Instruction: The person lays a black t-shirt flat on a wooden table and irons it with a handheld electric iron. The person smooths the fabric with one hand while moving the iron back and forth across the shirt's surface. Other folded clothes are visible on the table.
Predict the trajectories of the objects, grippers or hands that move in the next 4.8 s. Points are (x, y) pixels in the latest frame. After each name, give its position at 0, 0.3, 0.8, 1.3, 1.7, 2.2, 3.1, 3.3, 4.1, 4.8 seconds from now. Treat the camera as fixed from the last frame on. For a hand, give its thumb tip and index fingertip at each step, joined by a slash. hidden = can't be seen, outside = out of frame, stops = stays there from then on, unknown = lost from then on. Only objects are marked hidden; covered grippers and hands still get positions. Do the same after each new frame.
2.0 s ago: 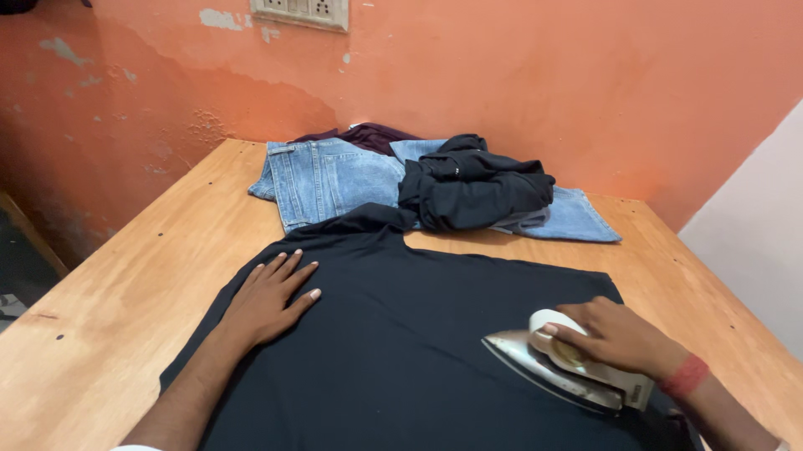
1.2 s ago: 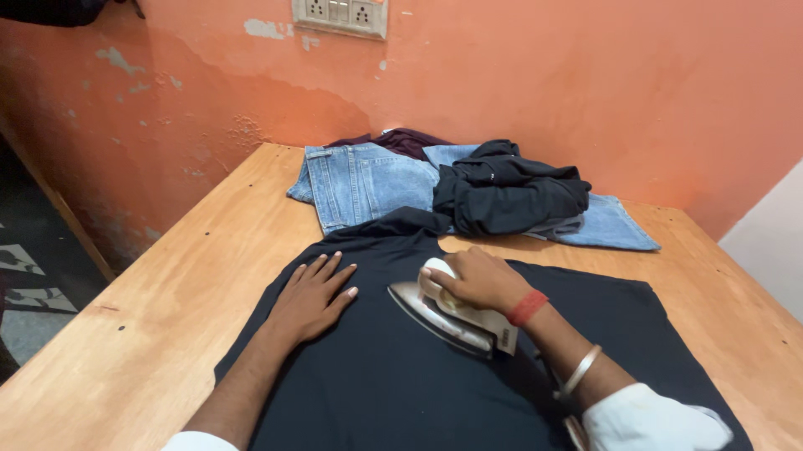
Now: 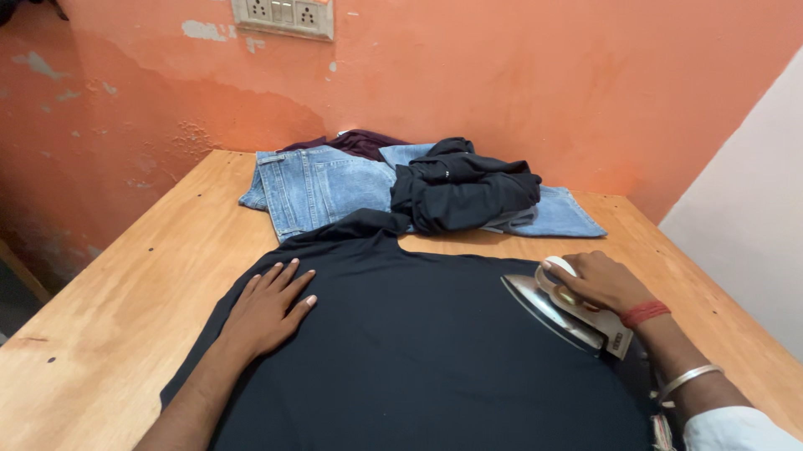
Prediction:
white and steel electric iron: (567, 309) (484, 293) (377, 272) (386, 298) (431, 334) stops
black t-shirt: (404, 345) (404, 345) (404, 345) (404, 345) (412, 352) (409, 328) (404, 326) (405, 323) (408, 324) (413, 326)
left hand: (312, 300)/(308, 272) (310, 303)/(299, 269) (309, 301)/(288, 263) (305, 301)/(288, 266) (320, 258)/(312, 230) (349, 228)/(349, 213) (347, 216)/(368, 183) (362, 210)/(362, 200) (314, 201)/(306, 197) (382, 238)/(382, 212)
right hand: (547, 262)/(563, 286) (460, 257)/(476, 262) (346, 236)/(378, 248) (355, 264)/(382, 271) (403, 298)/(426, 302) (401, 300)/(429, 306) stops

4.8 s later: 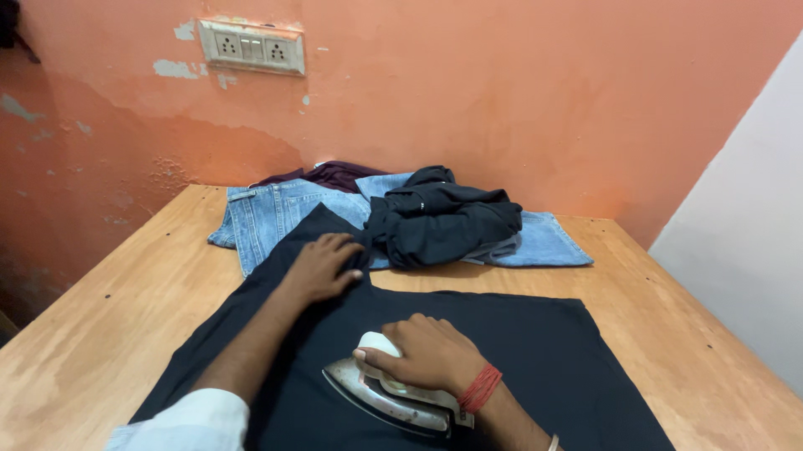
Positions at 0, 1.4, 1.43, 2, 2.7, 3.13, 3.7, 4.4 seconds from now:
white and steel electric iron: (394, 388) (553, 353) (556, 350) (426, 334) (409, 399) outside (325, 373) (309, 319)
black t-shirt: (383, 373) (378, 399) stops
left hand: (354, 274)/(354, 246) (267, 350)/(271, 315) (261, 353)/(265, 318) (234, 374)/(233, 329) (227, 406)/(232, 359) outside (185, 425)/(190, 369) (182, 400)/(181, 354)
right hand: (360, 354)/(399, 358) (531, 311)/(552, 315) (535, 307)/(556, 313) (398, 301)/(416, 299) (381, 370)/(398, 361) (425, 428)/(439, 414) (286, 331)/(331, 335) (272, 277)/(312, 283)

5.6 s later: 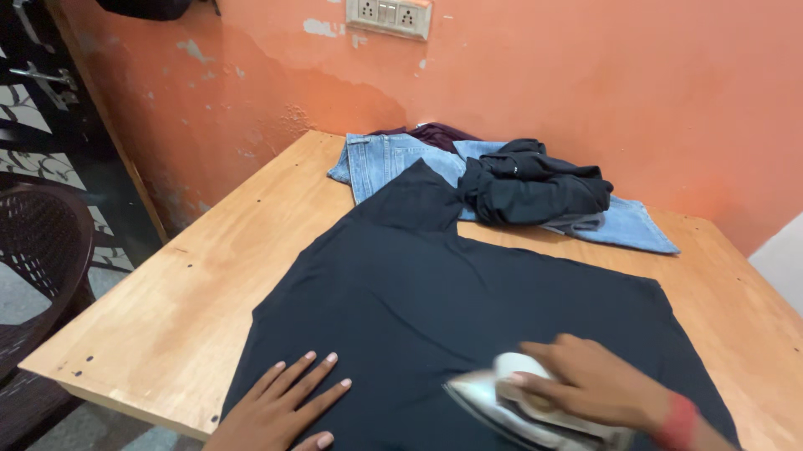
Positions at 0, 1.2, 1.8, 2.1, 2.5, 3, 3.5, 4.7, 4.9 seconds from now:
white and steel electric iron: (537, 406) outside (710, 410) (690, 374) (690, 391) outside (628, 327) (513, 285) (517, 298)
left hand: (329, 434)/(344, 381) outside (518, 287)/(519, 264) (513, 283)/(514, 261) (477, 291)/(484, 265) (386, 281)/(392, 255) (390, 279)/(394, 253) (386, 271)/(382, 245) (374, 271)/(370, 246)
right hand: (515, 379)/(521, 359) (714, 390)/(734, 434) (692, 337)/(709, 366) (673, 309)/(686, 333) (676, 335)/(698, 351) (683, 393)/(690, 392) (624, 290)/(642, 301) (503, 257)/(512, 248) (506, 275)/(513, 267)

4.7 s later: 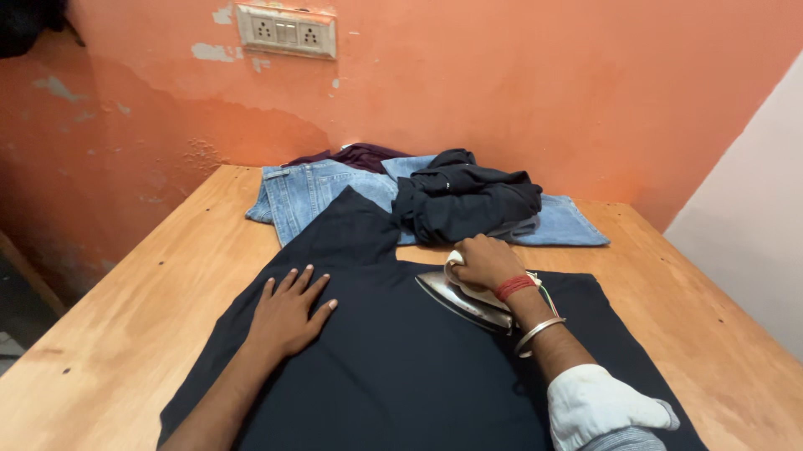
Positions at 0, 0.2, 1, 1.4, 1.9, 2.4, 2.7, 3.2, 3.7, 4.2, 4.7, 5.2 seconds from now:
white and steel electric iron: (468, 296) (474, 311) (415, 281) (394, 291) (457, 399) (577, 417) (533, 443) (377, 381) (561, 392) (537, 385) (334, 298) (490, 301)
left hand: (332, 305)/(323, 275) (317, 308)/(309, 278) (262, 325)/(257, 291) (261, 319)/(255, 287) (252, 320)/(247, 290) outside/(282, 426) outside outside outside (256, 367)/(263, 325) stops
right hand: (453, 269)/(460, 257) (459, 290)/(465, 279) (401, 253)/(409, 245) (378, 268)/(381, 251) (435, 378)/(435, 344) (605, 421)/(600, 399) (559, 444)/(562, 416) (379, 356)/(401, 341) (567, 369)/(576, 353) (526, 367)/(522, 331) (329, 278)/(341, 267) (488, 279)/(493, 266)

